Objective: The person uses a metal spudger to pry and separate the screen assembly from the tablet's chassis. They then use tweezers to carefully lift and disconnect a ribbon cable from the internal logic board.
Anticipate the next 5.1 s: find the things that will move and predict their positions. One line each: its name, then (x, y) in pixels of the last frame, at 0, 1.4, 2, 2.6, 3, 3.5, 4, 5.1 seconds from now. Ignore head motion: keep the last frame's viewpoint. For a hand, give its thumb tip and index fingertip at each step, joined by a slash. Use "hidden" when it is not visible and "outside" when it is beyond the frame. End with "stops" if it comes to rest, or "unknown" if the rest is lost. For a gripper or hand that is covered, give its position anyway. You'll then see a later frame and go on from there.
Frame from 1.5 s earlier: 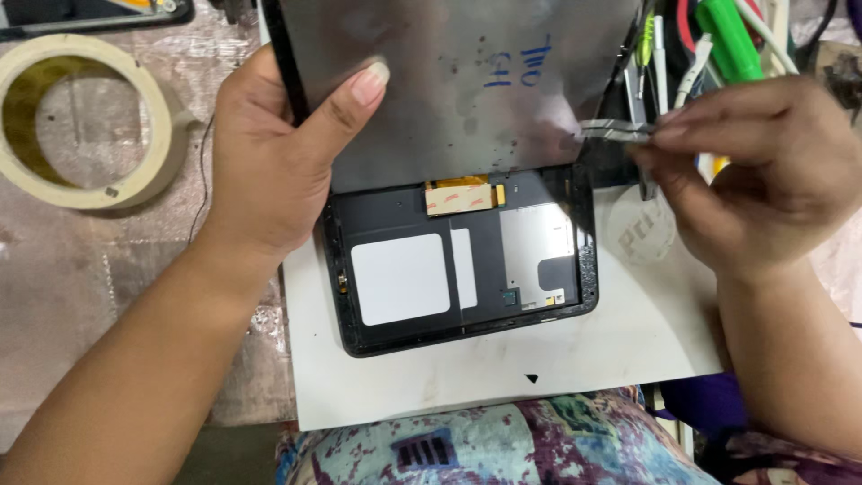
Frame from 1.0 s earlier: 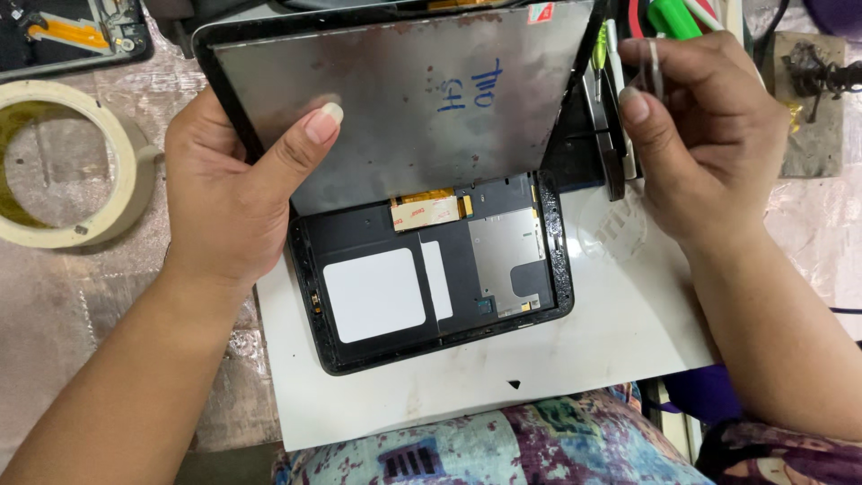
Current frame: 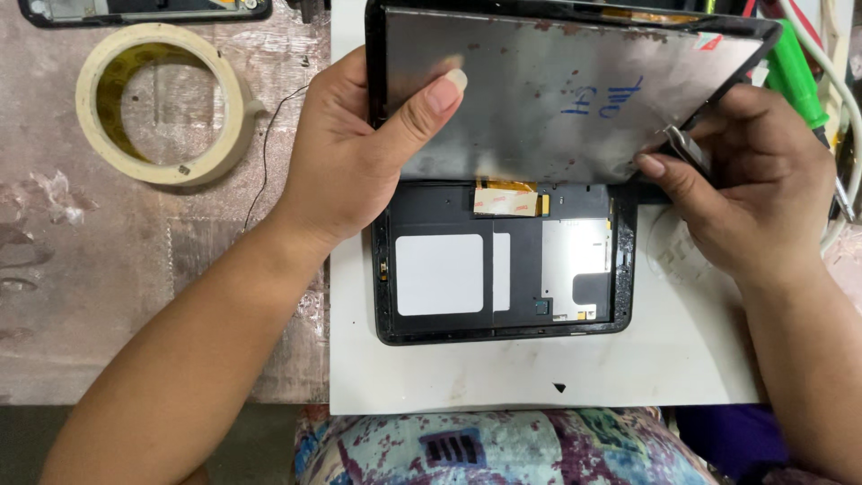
tablet screen assembly with white bezel and metal back: (545, 94) (541, 98) (541, 98) (543, 91) (537, 92) (526, 97) (523, 101) (524, 92)
curved metal tweezers: (690, 151) (704, 154) (713, 149) (765, 123) (729, 132) (696, 138) (613, 217) (604, 206)
left hand: (447, 97)/(447, 89) (459, 79)/(454, 52) (458, 76)/(448, 63) (466, 73)/(447, 62) (463, 73)/(445, 68) (443, 77)/(427, 66) (438, 76)/(430, 85) (401, 57)/(436, 56)
right hand: (645, 163)/(693, 108) (668, 170)/(714, 100) (672, 171)/(720, 80) (756, 129)/(758, 115) (731, 149)/(738, 123) (692, 167)/(699, 131) (610, 220)/(615, 191) (616, 212)/(609, 186)

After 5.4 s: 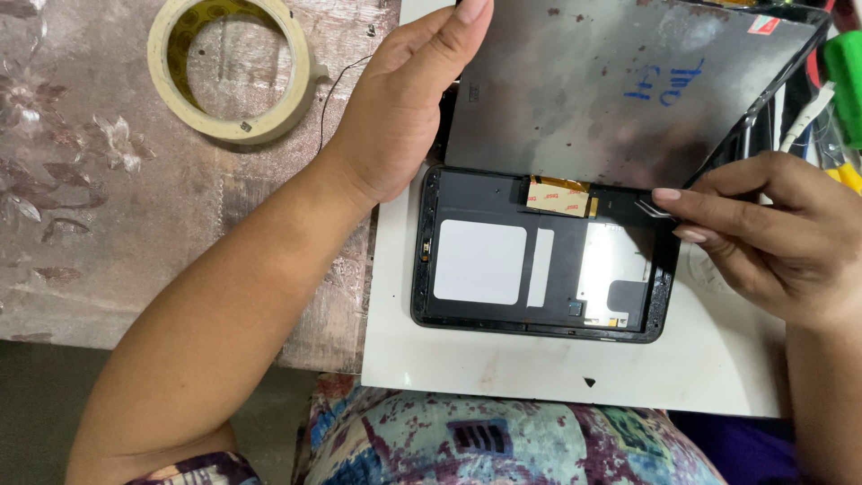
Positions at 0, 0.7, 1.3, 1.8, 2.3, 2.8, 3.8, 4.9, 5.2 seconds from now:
tablet screen assembly with white bezel and metal back: (613, 84) (606, 86) (623, 88) (647, 102) (620, 95) (621, 101) (599, 94) (585, 99) (597, 100)
black tablet chassis: (545, 255) (545, 255) (545, 255) (545, 255) (545, 255) (545, 255) (583, 264) (562, 264) (548, 258)
curved metal tweezers: (667, 213) (666, 200) (656, 221) (623, 249) (629, 253) (682, 291) (739, 394) (677, 400) (641, 378)
left hand: (463, 15)/(534, 0) (517, 66)/(527, 54) (526, 83)/(521, 81) (554, 109)/(554, 75) (571, 95)/(569, 36) (562, 94)/(568, 38) (546, 68)/(545, 61) (535, 69)/(534, 70) (536, 91)/(539, 64)
right hand: (675, 221)/(676, 190) (676, 206)/(673, 180) (646, 235)/(641, 207) (576, 221)/(602, 196) (591, 216)/(598, 200) (614, 300)/(620, 240) (689, 333)/(702, 310) (648, 341)/(639, 325) (625, 334)/(611, 321)

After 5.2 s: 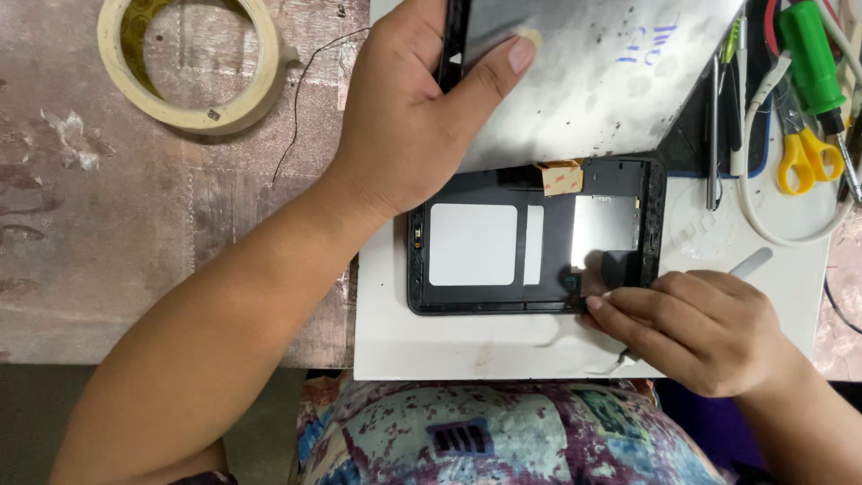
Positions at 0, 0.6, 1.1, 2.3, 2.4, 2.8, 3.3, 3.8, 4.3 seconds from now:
tablet screen assembly with white bezel and metal back: (586, 67) (645, 54) (650, 62) (670, 75) (678, 101) (572, 225) (549, 243) (550, 265) (548, 284)
curved metal tweezers: (633, 356) (610, 231) (606, 223) outside outside (753, 315) (666, 351) (661, 324) (730, 232)
left hand: (518, 60)/(520, 27) (575, 81)/(577, 16) (579, 106)/(576, 40) (558, 117)/(571, 76) (545, 143)/(569, 106) (410, 231)/(528, 228) (406, 240)/(476, 134) (458, 261)/(462, 143) (496, 303)/(498, 181)
right hand: (616, 311)/(601, 300) (573, 207)/(581, 169) (575, 192)/(579, 170) (726, 161)/(772, 120) (732, 163)/(774, 125) (684, 263)/(698, 249) (643, 297)/(641, 286) (610, 357)/(624, 273) (650, 329)/(694, 200)

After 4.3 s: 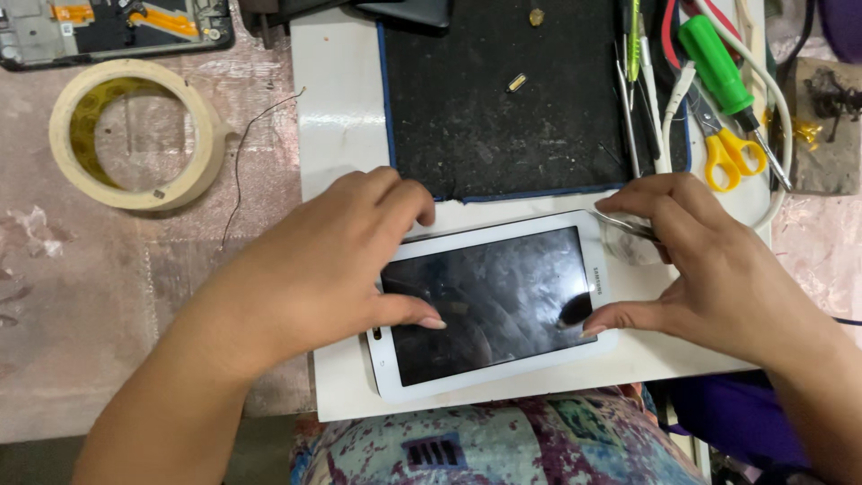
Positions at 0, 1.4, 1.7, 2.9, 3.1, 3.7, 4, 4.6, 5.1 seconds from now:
tablet screen assembly with white bezel and metal back: (490, 304) (556, 359) (563, 387) (520, 335) (504, 262) (501, 257) (499, 254) (515, 254) (526, 221)
black tablet chassis: hidden (564, 329) (564, 367) (520, 298) hidden hidden hidden hidden (495, 257)
curved metal tweezers: (644, 232) (674, 357) (693, 411) (670, 315) (665, 231) (655, 290) (636, 314) (674, 329) (738, 287)
left hand: (440, 332)/(426, 219) (440, 393)/(503, 348) (445, 413)/(511, 399) (448, 353)/(520, 278) (451, 227)/(488, 165) (471, 254)/(491, 182) (461, 368)/(507, 188) (456, 344)/(516, 194) (339, 320)/(458, 151)
right hand: (593, 331)/(610, 207) (615, 391)/(689, 319) (636, 394)/(712, 357) (621, 347)/(690, 276) (598, 291)/(639, 186) (603, 333)/(595, 282) (611, 324)/(602, 280) (623, 313)/(633, 277) (679, 269)/(687, 234)

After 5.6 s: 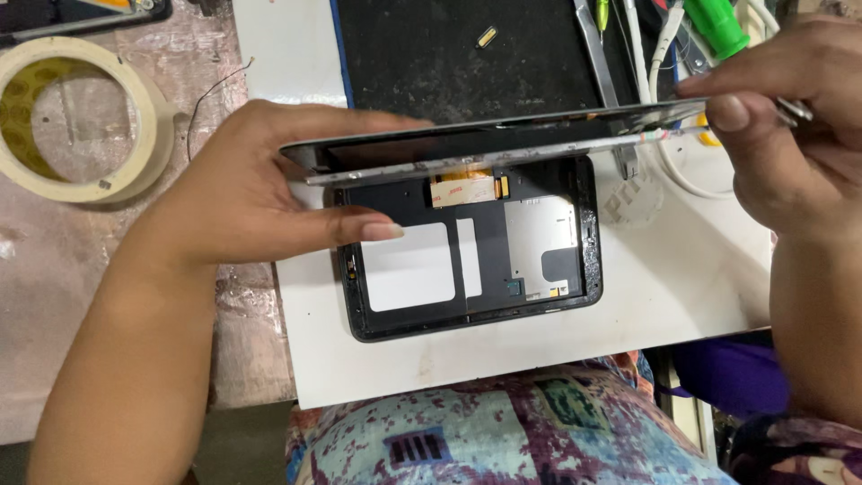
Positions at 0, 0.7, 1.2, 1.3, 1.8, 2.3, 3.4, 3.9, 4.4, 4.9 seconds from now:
tablet screen assembly with white bezel and metal back: (498, 141) (473, 119) (469, 117) (470, 119) (470, 117) (466, 111) (443, 87) (437, 81) (429, 76) (427, 72)
curved metal tweezers: (792, 110) (795, 69) (753, 101) (700, 134) (637, 159) (638, 158) (660, 156) (655, 173) (664, 187) (659, 224)
left hand: (392, 242)/(418, 141) (385, 172)/(385, 141) (378, 175)/(379, 148) (379, 177)/(379, 151) (381, 170)/(382, 145) (381, 167)/(379, 141) (364, 137)/(359, 111) (361, 136)/(355, 105) (359, 132)/(350, 101) (366, 127)/(353, 91)
right hand: (716, 107)/(706, 92) (799, 50)/outside (745, 113)/(781, 74) (724, 134)/(745, 110) (668, 164)/(680, 149) (657, 169)/(673, 138) (702, 155)/(699, 144) (688, 174)/(687, 160) (704, 188)/(696, 175) (697, 230)/(685, 215)

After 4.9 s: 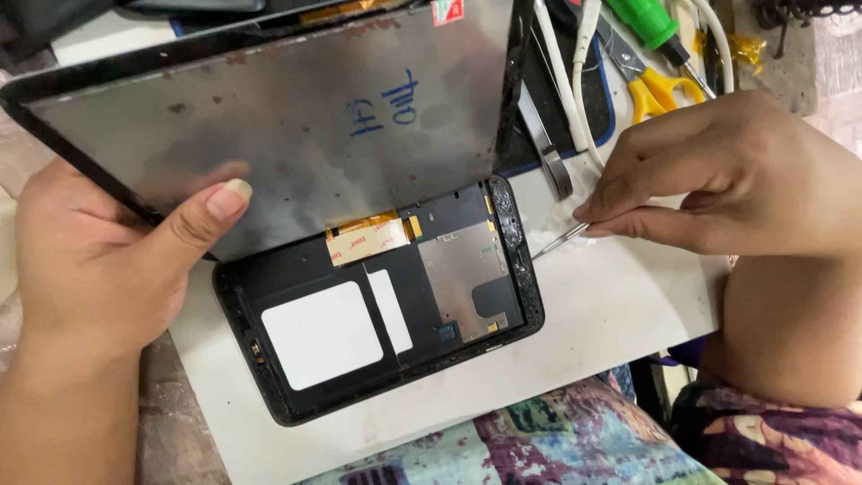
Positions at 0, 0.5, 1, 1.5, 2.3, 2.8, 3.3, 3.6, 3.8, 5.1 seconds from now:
tablet screen assembly with white bezel and metal back: (296, 128) (287, 133) (291, 130) (284, 136) (282, 173) (305, 164) (301, 166) (305, 168) (308, 168) (313, 170)
curved metal tweezers: (575, 232) (563, 271) (562, 275) (543, 282) (505, 294) (509, 251) (459, 350) stops
left hand: (239, 197)/(220, 162) (237, 197)/(216, 153) (243, 188)/(225, 150) (237, 190)/(218, 151) (215, 218)/(199, 177) (238, 212)/(233, 178) (256, 220)/(232, 181) (263, 214)/(245, 192) (261, 218)/(244, 195) (266, 219)/(252, 202)
right hand: (612, 232)/(597, 220) (588, 282)/(582, 264) (588, 285)/(580, 271) (576, 292)/(567, 278) (538, 295)/(506, 276) (532, 258)/(508, 242) (485, 362)/(457, 338) (484, 361)/(461, 343) (485, 362)/(464, 346) (483, 360)/(461, 351)

